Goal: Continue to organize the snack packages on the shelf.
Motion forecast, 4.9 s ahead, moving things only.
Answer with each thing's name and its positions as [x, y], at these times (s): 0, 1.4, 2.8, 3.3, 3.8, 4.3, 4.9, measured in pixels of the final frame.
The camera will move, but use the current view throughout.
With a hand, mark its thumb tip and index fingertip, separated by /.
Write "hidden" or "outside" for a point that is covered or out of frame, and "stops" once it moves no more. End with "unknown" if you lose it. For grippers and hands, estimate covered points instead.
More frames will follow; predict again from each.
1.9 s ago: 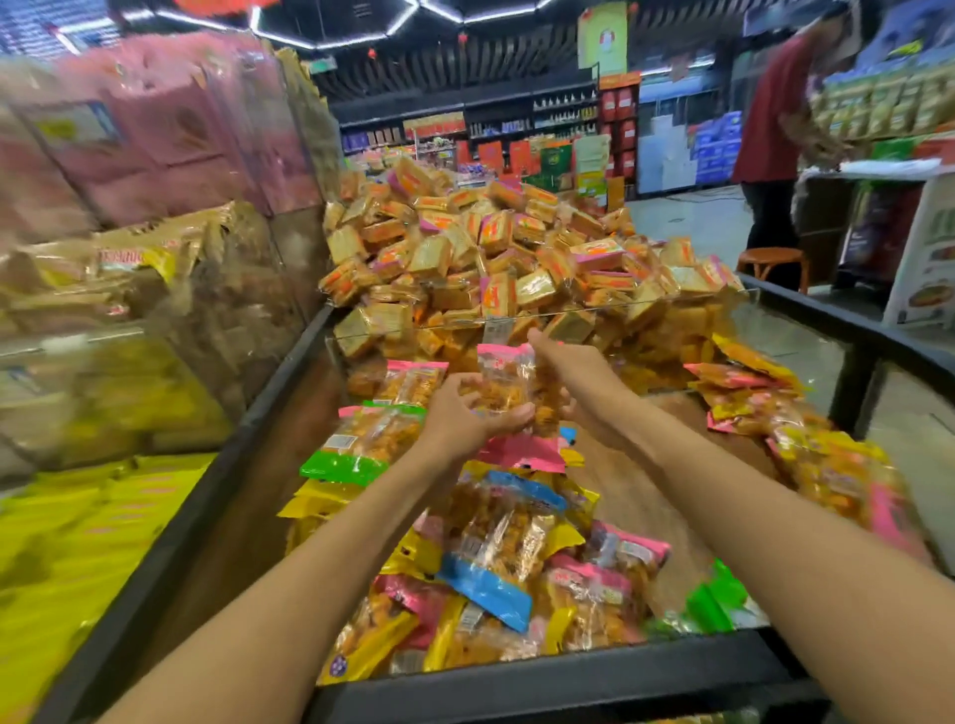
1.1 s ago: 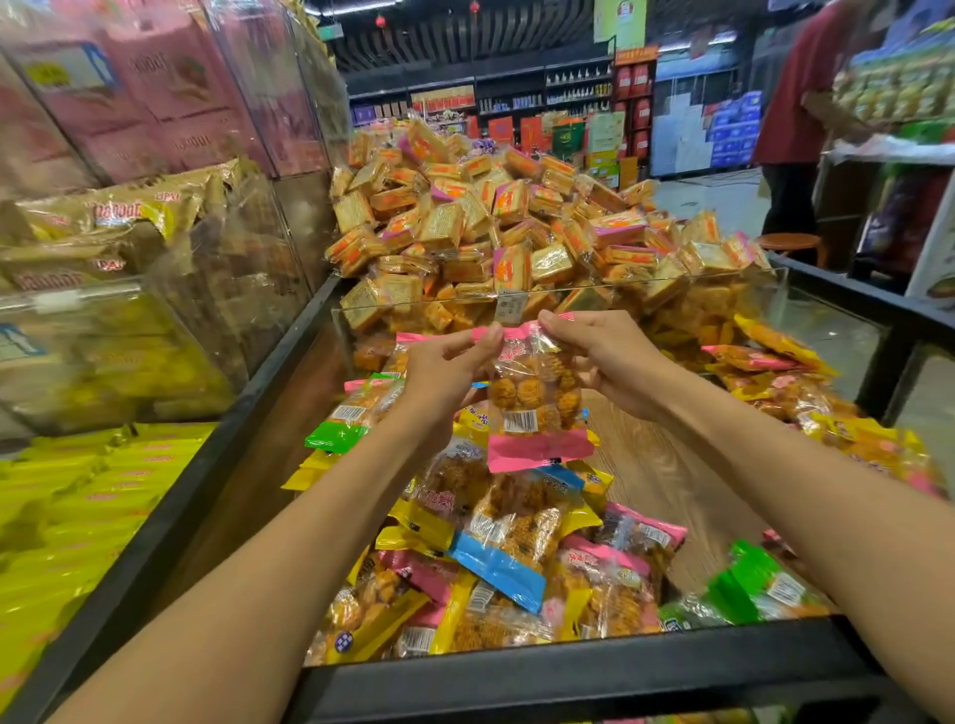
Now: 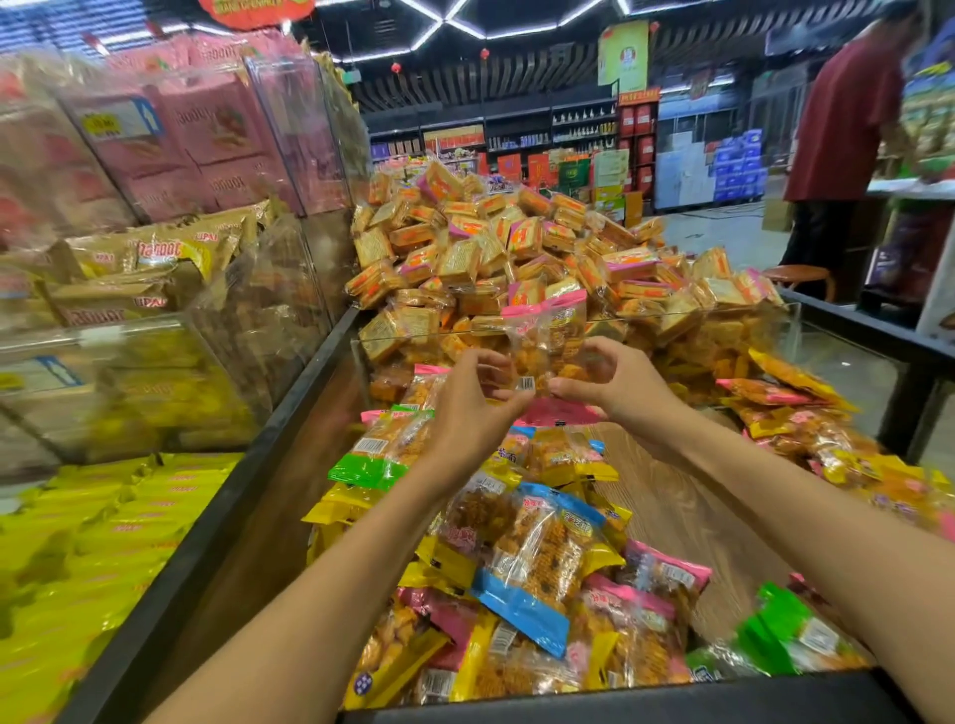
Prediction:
pink-edged snack packet: [548, 355] [562, 445] [561, 455] stops
yellow-edged snack packet: [883, 479] [883, 479] [899, 497] [706, 416] [587, 454] [531, 428] [562, 391]
left hand: [533, 384]/[509, 358] [553, 438]/[547, 428] [881, 512]/[844, 469] [681, 425]/[643, 385] [541, 371]/[556, 418] [467, 356]/[482, 408] [550, 439]/[524, 391]
right hand: [543, 384]/[556, 353] [737, 358]/[729, 340] [903, 406]/[885, 380] [746, 339]/[736, 372] [574, 370]/[587, 406] [520, 468]/[499, 443] [555, 448]/[534, 411]

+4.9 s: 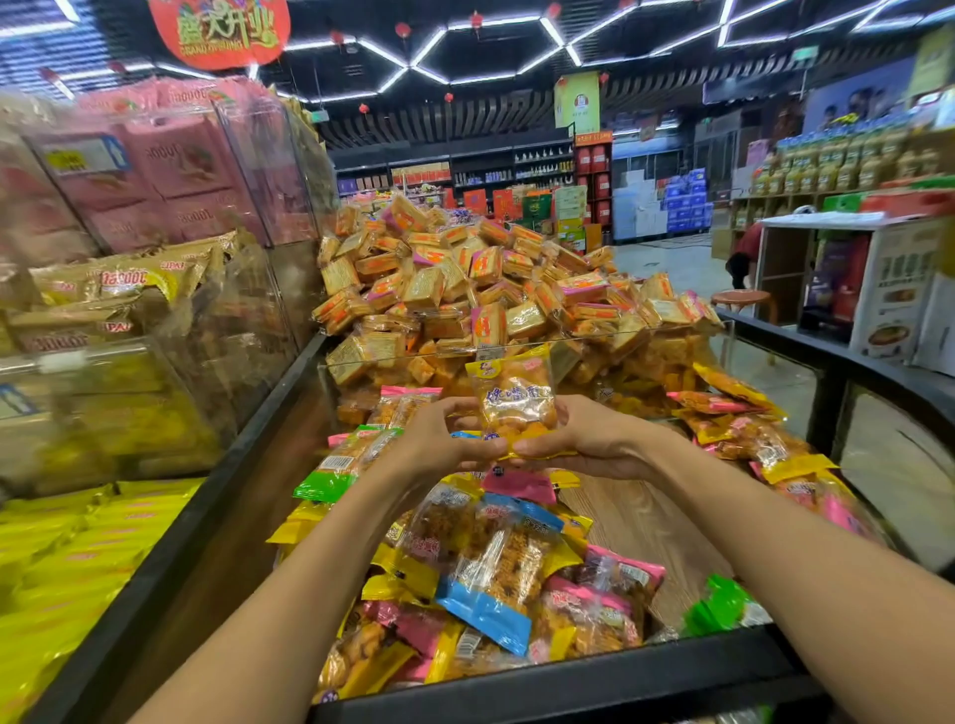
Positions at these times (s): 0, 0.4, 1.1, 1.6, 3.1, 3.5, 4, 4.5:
yellow-edged snack packet: [515, 400] [519, 392] [477, 395] [498, 416] [607, 600] stops
pink-edged snack packet: [840, 509] [840, 509] [840, 509] [840, 509] [840, 509] [885, 528] [869, 543] [565, 474]
left hand: [507, 447]/[484, 405] [495, 423]/[476, 386] [486, 385]/[487, 386] [514, 391]/[475, 390] [666, 433]/[639, 417] [884, 522]/[848, 549] [819, 522]/[831, 530] [538, 444]/[549, 438]
right hand: [511, 454]/[492, 422] [513, 405]/[514, 399] [501, 387]/[510, 367] [505, 392]/[518, 394] [836, 385]/[828, 379] [810, 409]/[806, 393] [820, 412]/[812, 396] [586, 386]/[578, 382]

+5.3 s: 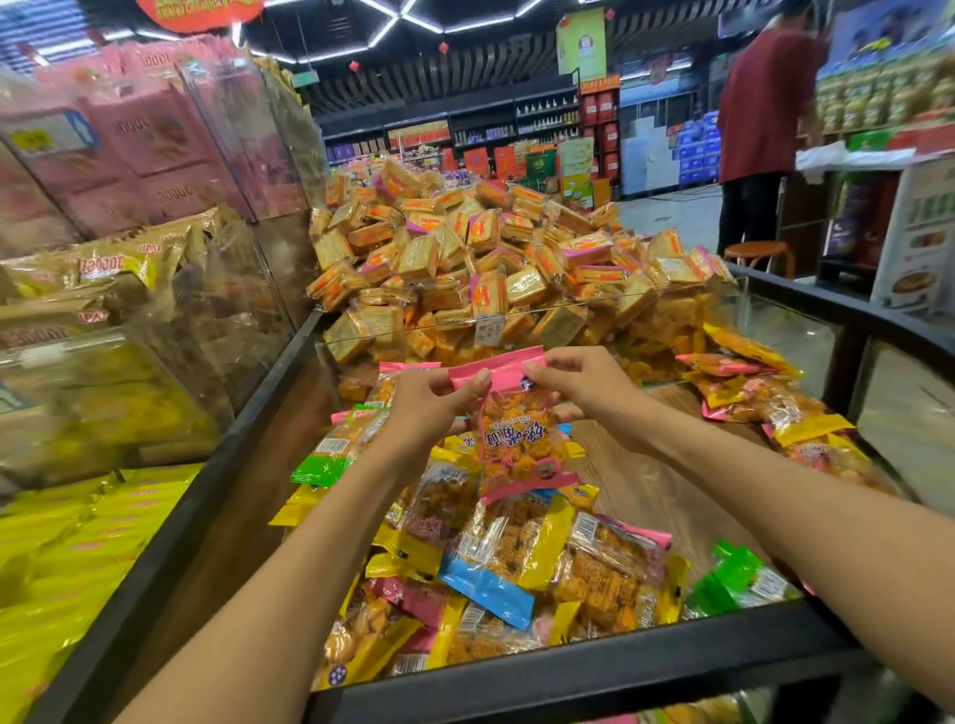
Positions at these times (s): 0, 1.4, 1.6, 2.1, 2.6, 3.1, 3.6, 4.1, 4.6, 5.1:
pink-edged snack packet: [515, 425] [502, 362] [504, 358] [481, 348] [500, 355] [495, 392] [483, 428] [579, 447] stops
left hand: [488, 372]/[487, 390] [499, 430]/[484, 408] [499, 422]/[482, 385] [494, 340]/[496, 352] [484, 361]/[493, 357] [491, 385]/[467, 356] [481, 419]/[455, 386] [472, 430]/[450, 400] [711, 383]/[690, 384] [804, 414]/[792, 426]
right hand: [520, 363]/[523, 384] [521, 421]/[504, 381] [523, 415]/[507, 371] [482, 415]/[495, 342] [509, 354]/[515, 338] [528, 373]/[532, 360] [654, 391]/[643, 384] [697, 382]/[685, 377] [841, 363]/[825, 355] [840, 362]/[821, 343]

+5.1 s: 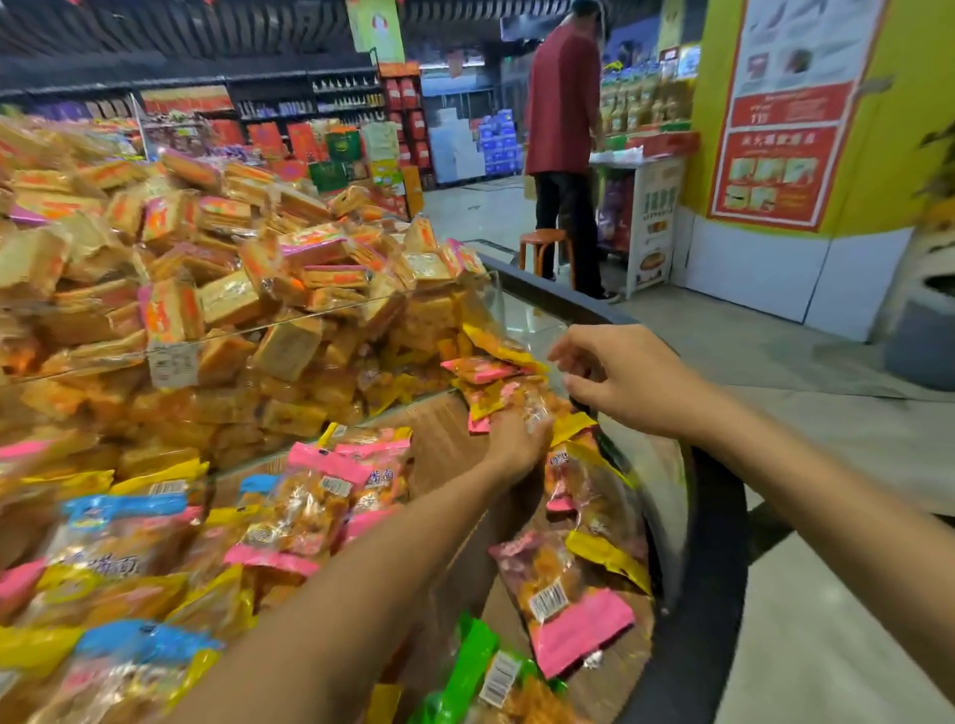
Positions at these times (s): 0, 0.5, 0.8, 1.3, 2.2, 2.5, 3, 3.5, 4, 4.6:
yellow-edged snack packet: [548, 411] [549, 402] [509, 393] [211, 469] [172, 522] [120, 513] [121, 448] [167, 412] [79, 425] [175, 443]
left hand: [551, 418]/[544, 431] [552, 407]/[535, 389] [512, 407]/[480, 379] [171, 531]/[122, 457] [32, 466]/[4, 561] outside outside/[34, 469] [40, 517]/[5, 430] outside/[41, 466] [35, 476]/[25, 417]
right hand: [557, 374]/[540, 352] [559, 373]/[544, 354] [563, 373]/[548, 357] [309, 393]/[333, 396] [94, 422]/[89, 458] [26, 519]/[33, 502] [115, 581]/[71, 524] [98, 486]/[121, 420] outside [51, 463]/[95, 434]

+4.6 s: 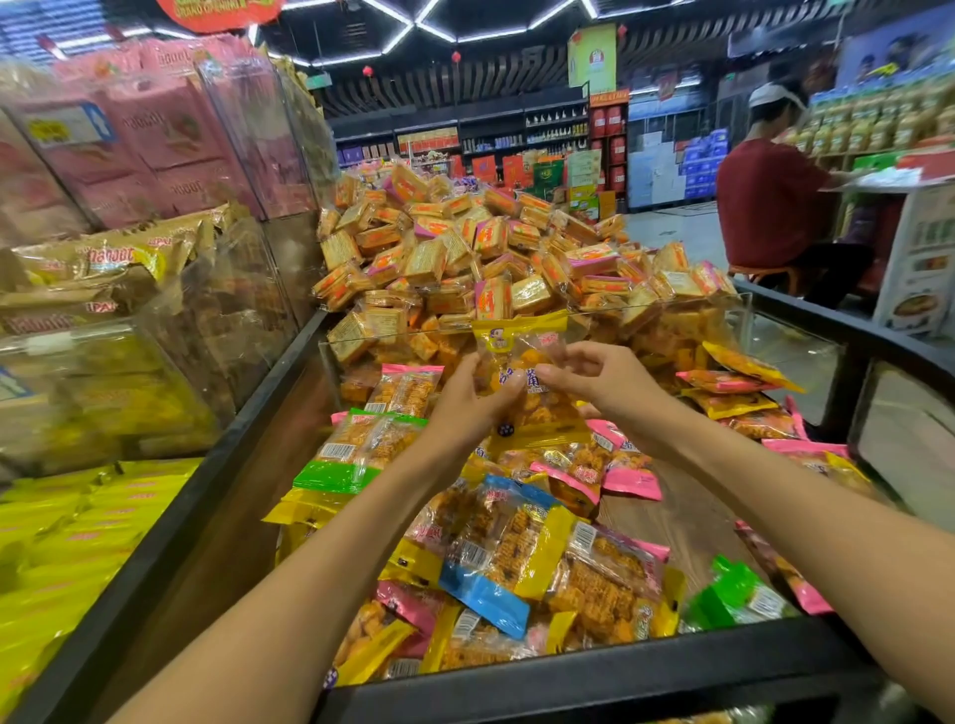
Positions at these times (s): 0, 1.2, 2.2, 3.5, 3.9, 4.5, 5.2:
yellow-edged snack packet: [528, 381] [524, 441] [517, 449] stops
green-edged snack packet: [743, 599] hidden [797, 647] [644, 378] [552, 407] [501, 403] [520, 362]
left hand: [529, 370]/[498, 343] [511, 444]/[504, 444] [766, 597]/[754, 565] [593, 331]/[585, 323] [498, 356]/[494, 368] [443, 342]/[451, 358] [510, 435]/[489, 368]
right hand: [531, 365]/[537, 357] [760, 357]/[752, 344] [744, 413]/[730, 387] [668, 307]/[659, 334] [547, 342]/[538, 356] [504, 466]/[499, 403] [531, 402]/[518, 370]

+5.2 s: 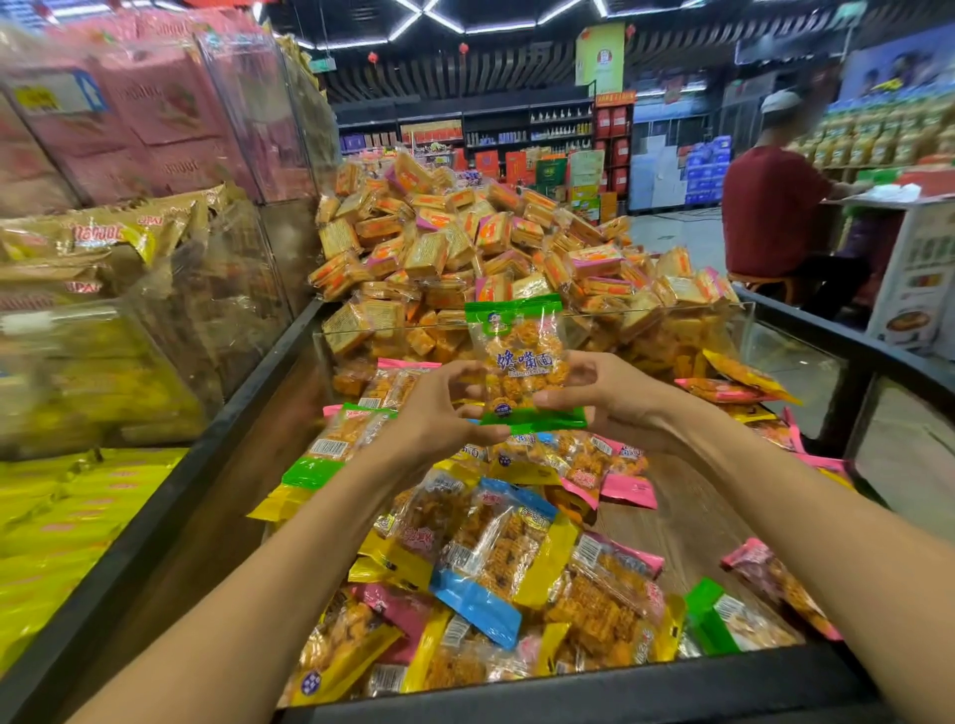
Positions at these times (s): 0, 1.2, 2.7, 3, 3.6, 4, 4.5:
green-edged snack packet: [524, 364] [502, 376] [621, 432] stops
green-edged snack packet: [739, 621] [739, 621] [739, 621] [774, 649] [774, 648] [791, 602] [640, 438]
left hand: [509, 439]/[490, 368] [495, 360]/[492, 358] [627, 441]/[616, 426] [746, 608]/[683, 591] [775, 652]/[749, 601] [767, 595]/[751, 540] [627, 429]/[601, 387]
right hand: [532, 406]/[520, 372] [506, 386]/[504, 369] [775, 395]/[765, 389] [776, 400]/[764, 396] [777, 399]/[765, 399] [782, 406]/[767, 406] [618, 419]/[605, 396]

